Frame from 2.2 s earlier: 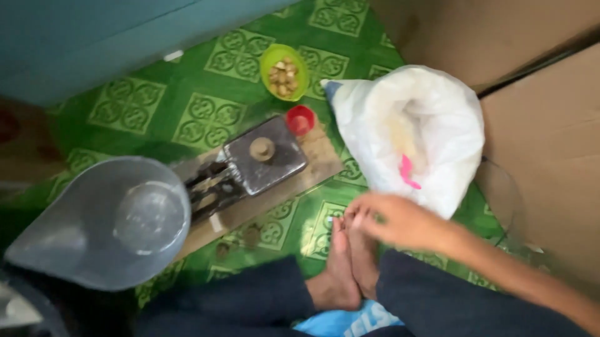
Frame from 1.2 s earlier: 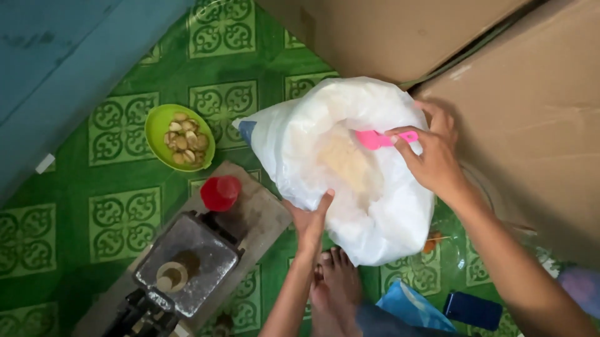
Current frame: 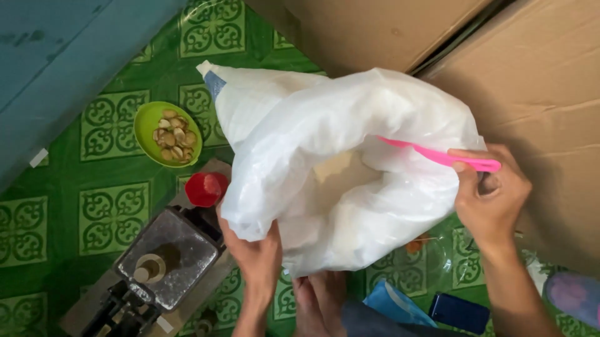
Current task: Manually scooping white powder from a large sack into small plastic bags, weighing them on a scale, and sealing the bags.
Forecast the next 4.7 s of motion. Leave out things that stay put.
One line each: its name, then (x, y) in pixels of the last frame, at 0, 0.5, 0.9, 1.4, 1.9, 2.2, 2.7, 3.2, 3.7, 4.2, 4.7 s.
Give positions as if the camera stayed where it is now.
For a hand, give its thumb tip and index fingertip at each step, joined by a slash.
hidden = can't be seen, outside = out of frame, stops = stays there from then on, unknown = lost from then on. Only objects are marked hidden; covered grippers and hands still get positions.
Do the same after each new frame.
large white sack of powder: (345, 168) (333, 164) (331, 164) (326, 166) (319, 165) (320, 165) (318, 163) stops
pink plastic scoop: (439, 156) (356, 166) (325, 164) (336, 163) (328, 161) (330, 151) (325, 163) (337, 147) (330, 157) (339, 147) (335, 149)
left hand: (272, 216)/(239, 190) (276, 195)/(248, 176) (277, 196)/(246, 176) (273, 196)/(241, 178) (267, 195)/(235, 178) (269, 195)/(236, 176) (269, 195)/(235, 176) (272, 197)/(237, 177) (271, 197)/(236, 177) (273, 201)/(239, 180) (267, 203)/(234, 180)
right hand: (459, 165)/(456, 154) (374, 188)/(366, 186) (345, 167)/(323, 168) (358, 168)/(345, 174) (352, 165)/(337, 171) (336, 150)/(325, 153) (350, 169)/(339, 173) (344, 148)/(334, 151) (346, 159)/(339, 164) (345, 148)/(336, 148) (337, 149)/(327, 151)

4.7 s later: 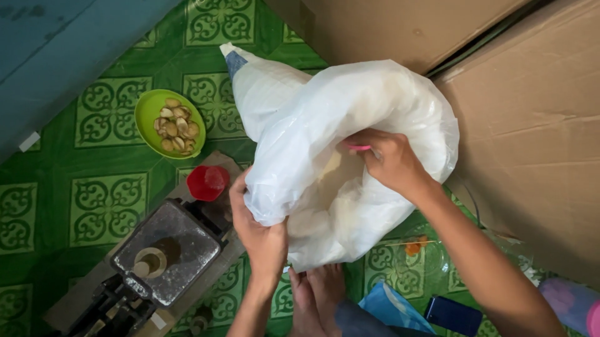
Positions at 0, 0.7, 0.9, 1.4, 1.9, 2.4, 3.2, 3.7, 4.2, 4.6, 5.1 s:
large white sack of powder: (342, 159) (353, 158) (354, 159) (351, 160) (353, 161) (348, 157) (316, 154) (340, 158) (357, 165) (347, 156) (345, 153)
pink plastic scoop: (358, 147) (357, 157) (360, 159) (367, 157) (364, 153) (357, 164) (353, 191) (381, 201) (365, 182) (381, 166) (382, 159)
left hand: (287, 198)/(254, 173) (303, 194)/(270, 168) (307, 195)/(272, 169) (303, 208)/(273, 172) (305, 208)/(276, 175) (306, 202)/(251, 161) (363, 253)/(336, 213) (357, 265)/(362, 224) (374, 270)/(384, 257) (374, 273)/(390, 246) (375, 262)/(345, 233)
right hand: (355, 147)/(346, 149) (359, 158)/(346, 158) (363, 162)/(352, 161) (374, 164)/(358, 153) (369, 159)/(360, 154) (376, 175)/(365, 177) (375, 202)/(366, 201) (412, 207)/(396, 203) (377, 186)/(374, 179) (387, 172)/(385, 164) (388, 165)/(386, 157)

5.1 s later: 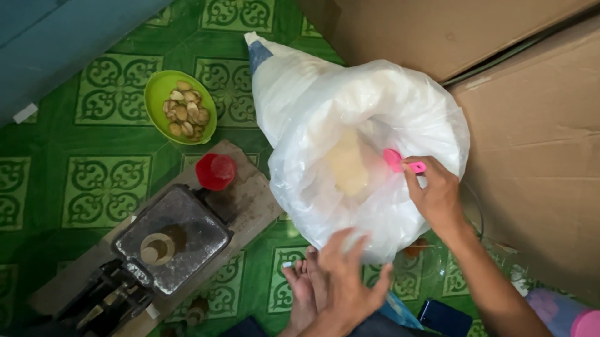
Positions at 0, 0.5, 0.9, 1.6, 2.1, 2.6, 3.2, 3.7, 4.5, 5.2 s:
large white sack of powder: (364, 154) (362, 159) (356, 158) (349, 153) (350, 153) (354, 151) (353, 150) (353, 151) (354, 158) (347, 167)
pink plastic scoop: (401, 164) (400, 167) (397, 165) (394, 167) (372, 149) (363, 150) (358, 156) (351, 141) (390, 173) (385, 176)
left hand: (386, 267)/(359, 236) (345, 211)/(319, 206) (314, 220)/(321, 216) (319, 208)/(330, 204) (330, 198)/(310, 203) (328, 218)/(317, 203) (326, 218)/(317, 203) (327, 219)/(315, 202) (349, 235)/(325, 223) (333, 239)/(315, 234)
right hand: (407, 171)/(406, 163) (409, 164)/(405, 165) (409, 165)/(405, 167) (408, 169)/(404, 170) (390, 169)/(386, 168) (391, 172)/(381, 164) (388, 180)/(376, 170) (378, 164)/(369, 155) (406, 177)/(404, 168) (403, 176)/(408, 167)

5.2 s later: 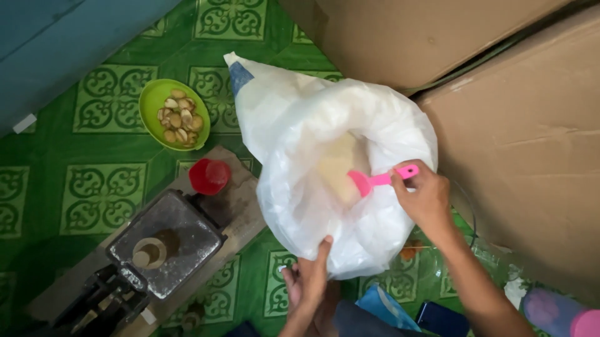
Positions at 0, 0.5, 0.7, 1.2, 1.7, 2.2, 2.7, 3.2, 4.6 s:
pink plastic scoop: (380, 179) (390, 188) (386, 186) (385, 182) (385, 182) (385, 182) (385, 182) (385, 182) hidden
left hand: (328, 242)/(311, 238) (303, 237)/(288, 221) (296, 281)/(285, 265) outside/(326, 336) outside outside outside outside outside
right hand: (396, 178)/(401, 170) (410, 195)/(424, 176) (416, 185)/(430, 187) (355, 268)/(364, 263) (300, 289)/(305, 270) (335, 305)/(326, 301) outside outside outside

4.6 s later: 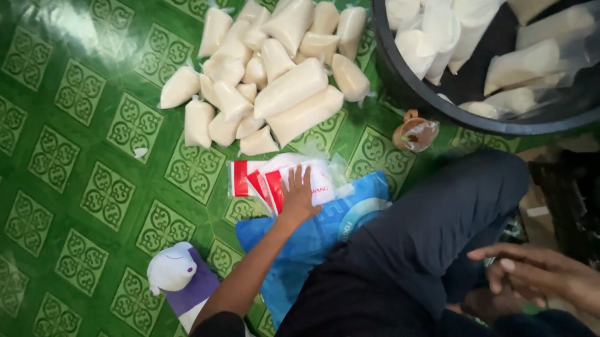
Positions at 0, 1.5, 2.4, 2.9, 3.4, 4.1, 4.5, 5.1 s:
red-and-white pack of plastic bags: (265, 178) (269, 177) (273, 173) (271, 176) (276, 176) (287, 165) (291, 166) (288, 149)
red-and-white pack of plastic bags: (305, 185) (335, 167) (335, 165) (334, 176) (330, 183) (340, 183) stops
left hand: (320, 207)/(307, 168) (322, 185)/(316, 150) (311, 186)/(304, 158) (317, 193)/(307, 163) (331, 202)/(317, 168) (288, 171)/(267, 158) (286, 172)/(273, 166) (273, 148)/(261, 138)
right hand: (506, 261)/(477, 257) (498, 242)/(469, 244) (513, 238)/(492, 256) (509, 251)/(548, 258) (508, 251)/(550, 257) (513, 250)/(546, 257) (514, 249)/(550, 258) (524, 245)/(555, 254)

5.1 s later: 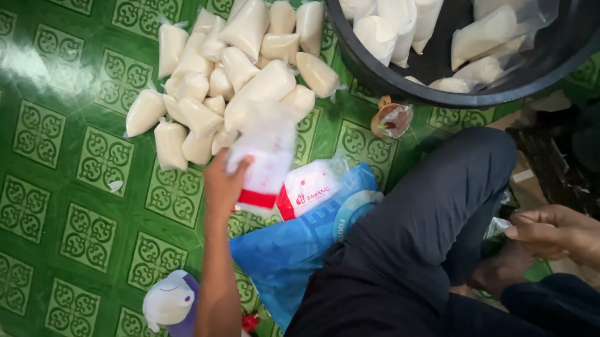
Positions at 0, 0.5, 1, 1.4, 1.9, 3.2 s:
red-and-white pack of plastic bags: (262, 164) (290, 192) (298, 172) stops
left hand: (250, 163)/(237, 155) (311, 194)/(296, 164) (357, 210)/(355, 189) (356, 206)/(354, 189) (364, 200)/(366, 184) (344, 144)/(323, 134)
right hand: (510, 232)/(542, 238) (521, 262)/(559, 259) (497, 320)/(552, 325) (454, 277)/(498, 281) (468, 277)/(478, 272) (492, 314)/(507, 319)

